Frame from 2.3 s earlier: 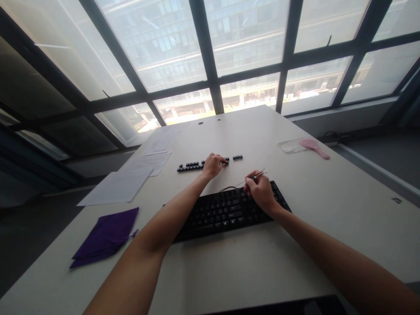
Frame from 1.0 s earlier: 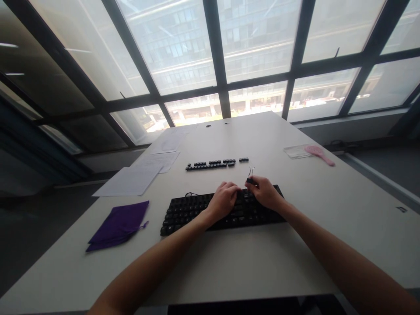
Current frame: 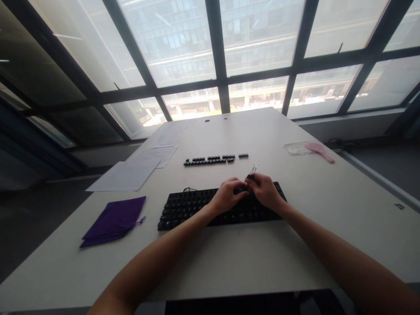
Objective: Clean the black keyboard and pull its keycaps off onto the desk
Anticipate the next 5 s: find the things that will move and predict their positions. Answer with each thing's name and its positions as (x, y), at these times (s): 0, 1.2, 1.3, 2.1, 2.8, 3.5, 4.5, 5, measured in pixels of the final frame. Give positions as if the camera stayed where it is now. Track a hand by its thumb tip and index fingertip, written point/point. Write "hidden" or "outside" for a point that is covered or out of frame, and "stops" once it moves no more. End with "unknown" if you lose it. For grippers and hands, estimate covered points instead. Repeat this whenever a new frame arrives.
wire keycap puller with black handle: (251, 176) (254, 171) (253, 173) (253, 172) (252, 172) (252, 173) (258, 175) (261, 172)
small black keycap: (247, 186) (238, 167) (240, 165) (240, 160) stops
left hand: (247, 193)/(248, 188) (240, 169)/(241, 166) (241, 165)/(242, 164) (239, 159)/(242, 159) (240, 159)/(241, 159) (246, 174)/(246, 178) (252, 187)/(254, 184) (250, 187)/(253, 184)
right hand: (247, 180)/(247, 185) (249, 175)/(249, 181) (248, 175)/(248, 182) (248, 176)/(248, 182) (248, 176)/(248, 183) (250, 178)/(251, 184) (255, 178)/(255, 183) (256, 175)/(256, 179)

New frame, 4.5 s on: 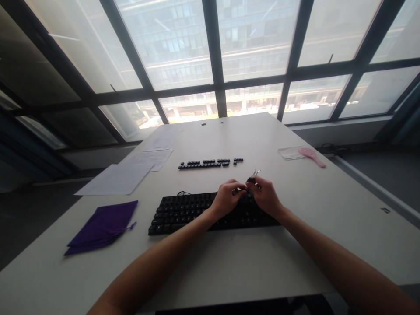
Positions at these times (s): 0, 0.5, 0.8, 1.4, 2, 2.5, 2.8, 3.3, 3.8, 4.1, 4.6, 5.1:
small black keycap: (245, 188) (244, 187) (245, 187) (248, 189) (240, 165) stops
left hand: (246, 192)/(248, 188) (244, 191)/(247, 188) (244, 191)/(248, 188) (246, 191)/(250, 189) (241, 165)/(243, 165) (239, 163)/(238, 158) (239, 162)/(234, 157) (239, 163)/(235, 157) (239, 164)/(235, 157) (238, 164)/(236, 157) (239, 163)/(241, 162) (239, 162)/(239, 162)

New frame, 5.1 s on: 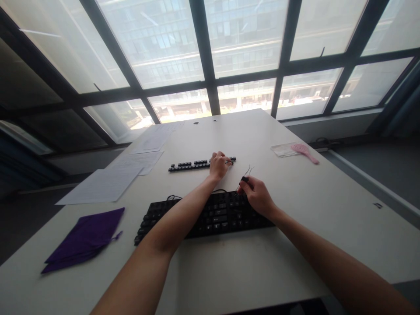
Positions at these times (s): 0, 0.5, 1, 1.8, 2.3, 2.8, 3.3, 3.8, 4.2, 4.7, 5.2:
wire keycap puller with black handle: (245, 179) (245, 179) (245, 179) (245, 179) (245, 179) (245, 179) (245, 179) (245, 179) (248, 177) (240, 188) (244, 183)
left hand: (231, 162)/(231, 162) (231, 163)/(231, 161) (231, 163)/(228, 158) (228, 163)/(228, 161) (228, 163)/(229, 162) (232, 162)/(234, 162) (232, 163)/(232, 160) (229, 164)/(228, 158) (231, 158)/(230, 154) (231, 185)/(236, 186) (244, 200)/(242, 197)
right hand: (240, 182)/(240, 189) (240, 182)/(240, 189) (240, 182)/(240, 189) (239, 182)/(240, 189) (239, 182)/(239, 190) (239, 182)/(240, 190) (239, 182)/(239, 189) (239, 182)/(239, 190) (243, 181)/(245, 187) (240, 192)/(244, 197) (244, 186)/(245, 193)

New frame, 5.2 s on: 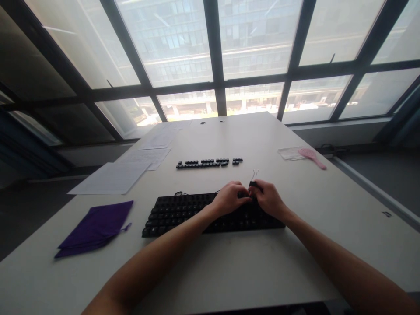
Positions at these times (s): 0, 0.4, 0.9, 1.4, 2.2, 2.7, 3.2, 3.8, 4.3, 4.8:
small black keycap: hidden (251, 190) (250, 189) (243, 166) (241, 162) stops
left hand: (251, 200)/(249, 197) (249, 195)/(250, 190) (248, 194)/(254, 191) (243, 168)/(244, 166) (242, 162)/(241, 159) (238, 162)/(239, 161) (236, 163)/(233, 162) stops

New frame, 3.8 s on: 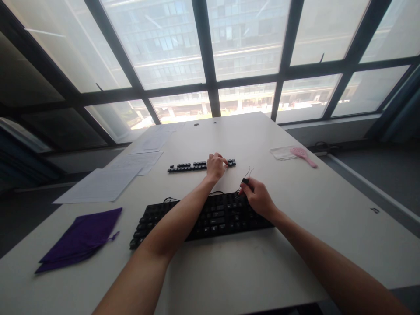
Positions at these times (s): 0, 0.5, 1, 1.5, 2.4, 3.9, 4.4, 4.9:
wire keycap puller with black handle: (245, 180) (246, 180) (246, 180) (245, 180) (257, 171) (259, 183) (262, 179) (263, 179)
left hand: (227, 165)/(228, 164) (231, 165)/(229, 163) (230, 165)/(226, 162) (214, 156)/(215, 156) (218, 154)/(216, 151) (251, 196)/(252, 190) (249, 192)/(252, 184) (248, 190)/(256, 188)
right hand: (241, 184)/(242, 190) (241, 184)/(241, 190) (241, 184)/(241, 190) (240, 184)/(241, 190) (250, 174)/(251, 181) (253, 186)/(252, 188) (255, 181)/(255, 182) (256, 180)/(256, 184)

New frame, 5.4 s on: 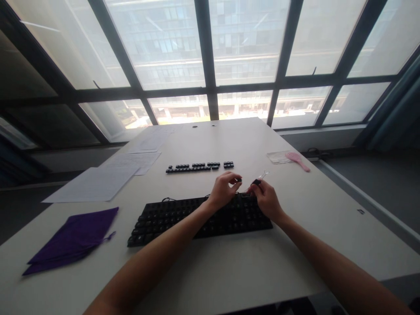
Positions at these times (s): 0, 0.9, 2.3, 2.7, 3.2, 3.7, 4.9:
wire keycap puller with black handle: (257, 181) (254, 183) (255, 185) (256, 185) (264, 179) (266, 176) (260, 181)
small black keycap: (240, 181) (237, 166) stops
small black keycap: hidden hidden hidden hidden (254, 188) (255, 185) (244, 165)
left hand: (242, 182)/(243, 179) (239, 165)/(239, 165) (251, 196)/(252, 196) (254, 201)/(251, 198) (254, 192)/(256, 186) (253, 188)/(259, 184) (245, 166)/(245, 167)
right hand: (252, 183)/(251, 190) (250, 186)/(248, 192) (253, 189)/(253, 194) (253, 189)/(253, 194) (258, 181)/(257, 186) (260, 178)/(260, 183) (254, 183)/(253, 189)

